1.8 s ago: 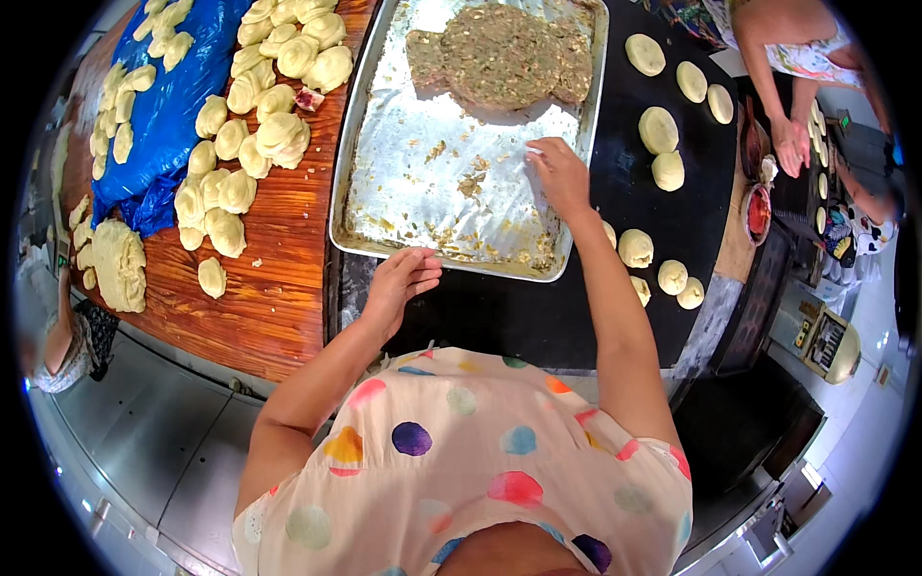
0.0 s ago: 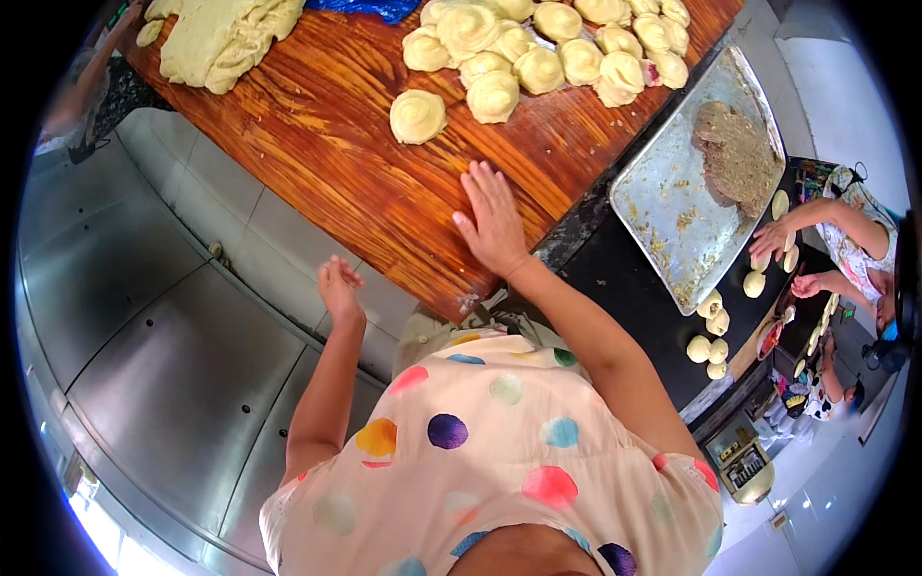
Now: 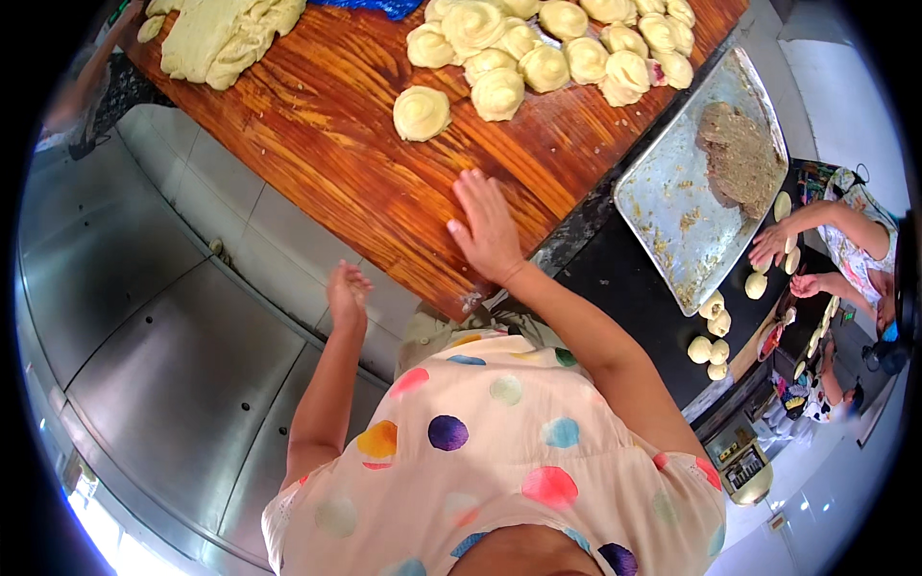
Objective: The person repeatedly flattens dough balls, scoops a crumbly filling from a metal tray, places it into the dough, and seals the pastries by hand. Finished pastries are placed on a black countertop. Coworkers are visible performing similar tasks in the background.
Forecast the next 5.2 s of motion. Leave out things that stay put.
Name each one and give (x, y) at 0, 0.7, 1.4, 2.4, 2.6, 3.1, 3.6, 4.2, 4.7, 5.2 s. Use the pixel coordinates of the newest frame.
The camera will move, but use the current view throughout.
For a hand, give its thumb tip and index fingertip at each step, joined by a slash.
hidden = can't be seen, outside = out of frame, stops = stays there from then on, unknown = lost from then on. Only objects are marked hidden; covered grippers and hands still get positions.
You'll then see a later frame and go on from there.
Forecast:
pale yellow dough ball: (421, 112) (421, 112) (421, 109) (631, 330) (619, 322) (624, 320) (630, 322) (628, 322) (622, 336) (646, 377)
left hand: (348, 257)/(359, 258) (364, 290)/(376, 292) (480, 128)/(463, 107) (602, 327)/(602, 316) (587, 299)/(585, 299) (604, 305)/(598, 308) (607, 310)/(602, 310) (608, 319)/(602, 319) (622, 308)/(614, 308) (623, 317)/(614, 316)
right hand: (453, 223)/(459, 184) (398, 293)/(393, 290) (666, 271)/(662, 260) (659, 335)/(653, 325) (652, 317)/(658, 323) (653, 303)/(670, 314) (645, 299)/(665, 306) (642, 316)/(663, 322) (632, 346)/(634, 343) (651, 379)/(649, 376)

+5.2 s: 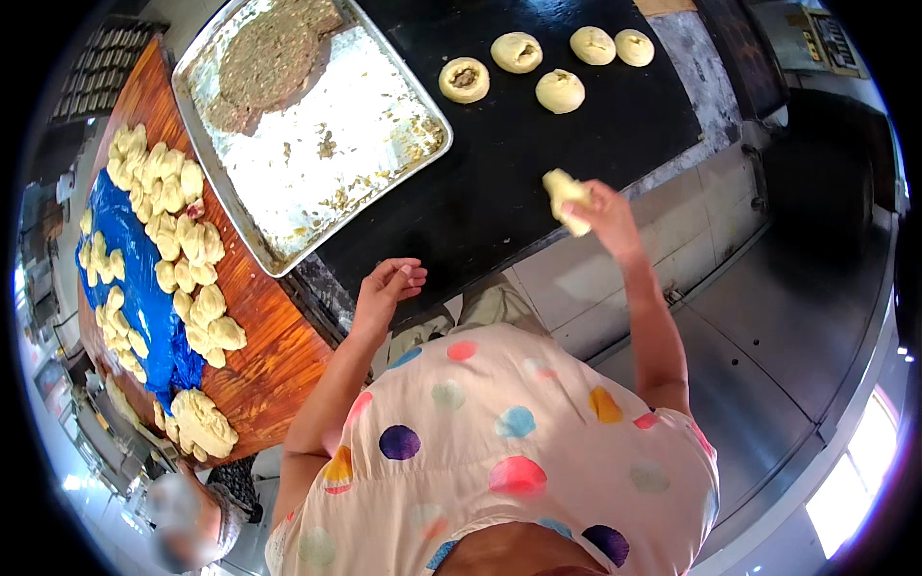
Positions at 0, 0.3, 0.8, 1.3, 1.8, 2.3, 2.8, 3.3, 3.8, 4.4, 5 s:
pale yellow dough ball: (568, 202) (491, 239) (345, 233) (299, 259) (274, 260) (304, 271) (309, 263) (308, 207) (288, 180) (311, 147) (316, 159)
lump of brown filling: hidden hidden hidden (220, 109) (292, 153) (334, 168) (343, 163) (301, 191) (289, 174) (315, 153) hidden
left hand: (408, 266)/(418, 263) (400, 268)/(410, 265) (320, 221)/(340, 207) (283, 253)/(298, 238) (260, 256)/(274, 241) (290, 267)/(301, 251) (291, 260)/(305, 244) (274, 184)/(301, 162) (278, 164)/(297, 146) (301, 143)/(305, 130) (299, 140)/(322, 132)
right hand: (565, 201)/(569, 196) (499, 233)/(504, 219) (387, 197)/(382, 176) (220, 127)/(207, 105) (287, 158)/(281, 145) (351, 196)/(332, 140) (350, 187)/(337, 144) (323, 207)/(293, 164) (289, 177)/(286, 129) (310, 123)/(311, 104) (306, 135)/(307, 130)

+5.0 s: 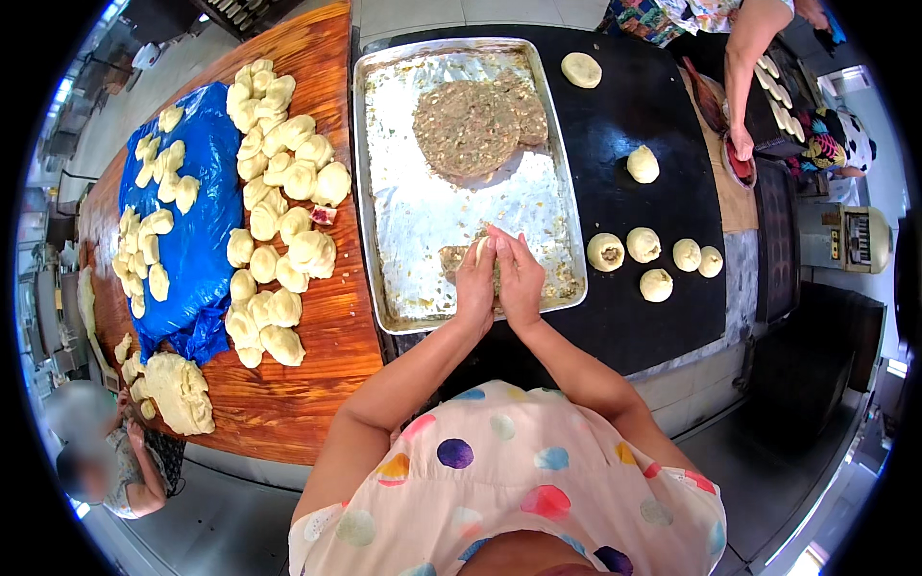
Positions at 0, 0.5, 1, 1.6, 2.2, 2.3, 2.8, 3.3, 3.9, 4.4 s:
pale yellow dough ball: (493, 262) (487, 276) (478, 281) (509, 251) (506, 265) (512, 265) (497, 286) (509, 300) (500, 301) (541, 293)
lump of brown filling: hidden hidden (474, 277) (506, 248) hidden hidden hidden (511, 297) (502, 289) (553, 290)
left hand: (488, 239)/(498, 238) (472, 234)/(498, 239) (450, 239)/(483, 247) (466, 216)/(494, 210) (499, 227)/(513, 236) (501, 227)/(514, 230) (482, 259)/(496, 251) (508, 267)/(520, 261) (499, 258)/(518, 259) (550, 277)/(556, 260)
right hand: (503, 243)/(493, 233) (494, 254)/(487, 255) (508, 262)/(487, 247) (533, 225)/(514, 215) (519, 227)/(502, 219) (526, 228)/(506, 223) (510, 262)/(501, 238) (531, 270)/(528, 239) (512, 303)/(524, 255) (510, 329)/(557, 237)

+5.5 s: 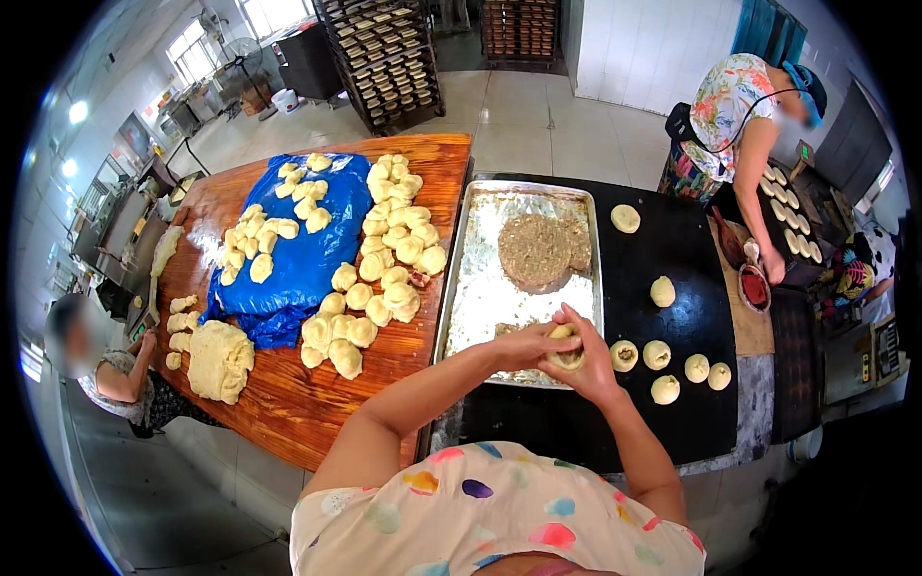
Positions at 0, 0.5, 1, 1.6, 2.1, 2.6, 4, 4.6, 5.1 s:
pale yellow dough ball: (566, 347) (569, 346) (572, 358) (563, 357) (551, 359) (562, 355) (686, 313) (682, 323) (682, 323)
left hand: (572, 336)/(582, 330) (566, 317)/(585, 327) (573, 342)/(578, 341) (546, 317)/(570, 314) (529, 315)/(553, 314) (554, 295)/(588, 313) (538, 336)/(539, 344) (309, 354)/(302, 357) (325, 322)/(324, 335)
right hand: (543, 365)/(567, 308) (545, 351)/(574, 311) (554, 368)/(567, 328) (553, 352)/(563, 326) (540, 342)/(543, 341) (578, 339)/(562, 326) (700, 309)/(699, 303) (481, 357)/(478, 352) (380, 328)/(387, 331)

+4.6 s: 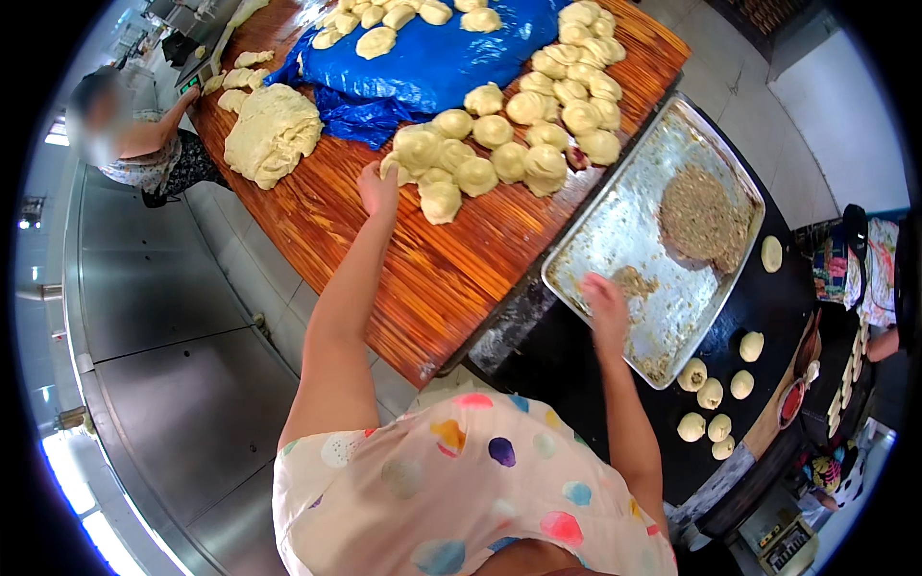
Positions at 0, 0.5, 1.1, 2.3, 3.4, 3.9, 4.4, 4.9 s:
pale yellow dough ball: (475, 176) (475, 176) (474, 176) (604, 412) (618, 413) (625, 424) (618, 411) (618, 404)
pale yellow dough ball: (395, 170) (395, 170) (403, 158) (548, 330) (572, 377) (577, 386) stops
left hand: (394, 163)/(382, 161) (433, 135)/(421, 146) (416, 165)/(425, 158) (547, 332)/(554, 317) (558, 401)/(580, 399) (574, 406)/(598, 394) (574, 408)/(582, 398) (601, 384)/(599, 383)
right hand: (595, 288)/(592, 279) (500, 179)/(502, 185) (478, 180)/(490, 179) (607, 410)/(605, 403) (634, 389)/(658, 395) (630, 380)/(655, 385) (628, 418)/(634, 423) (597, 405)/(607, 407)

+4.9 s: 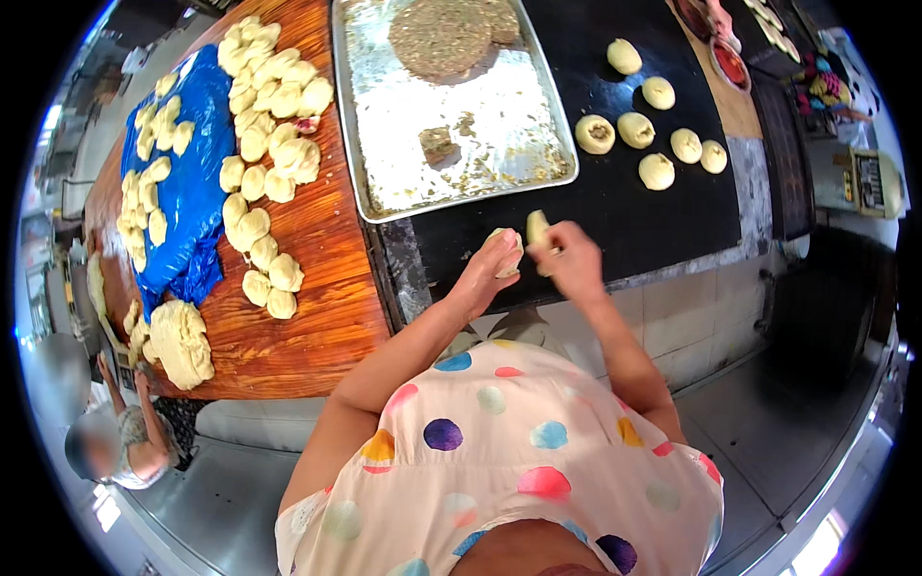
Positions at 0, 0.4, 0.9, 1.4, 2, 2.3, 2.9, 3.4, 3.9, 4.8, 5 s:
pale yellow dough ball: (540, 233) (395, 258) (393, 251) (427, 192) (497, 141) (522, 133) (515, 120) (494, 127) (494, 121) (490, 121) (502, 120)
lump of brown filling: (436, 144) (436, 144) (448, 173) (442, 161) (491, 142) (516, 135) (518, 121) (504, 132) (502, 126) (501, 115) (501, 113)
left hand: (505, 236)/(516, 235) (380, 246)/(390, 238) (379, 239)/(391, 231) (397, 167)/(426, 160) (462, 116)/(490, 110) (500, 107)/(511, 107) (502, 88)/(509, 90) (496, 101)/(492, 96) (499, 101)/(506, 102) (474, 82)/(505, 102) (454, 84)/(503, 92)
right hand: (535, 252)/(547, 243) (434, 137)/(440, 116) (458, 190)/(432, 152) (443, 186)/(433, 132) (540, 122)/(511, 109) (535, 107)/(521, 97) (535, 91)/(515, 92) (508, 90)/(495, 98) (520, 88)/(495, 94) (496, 90)/(481, 98) (534, 81)/(498, 87)

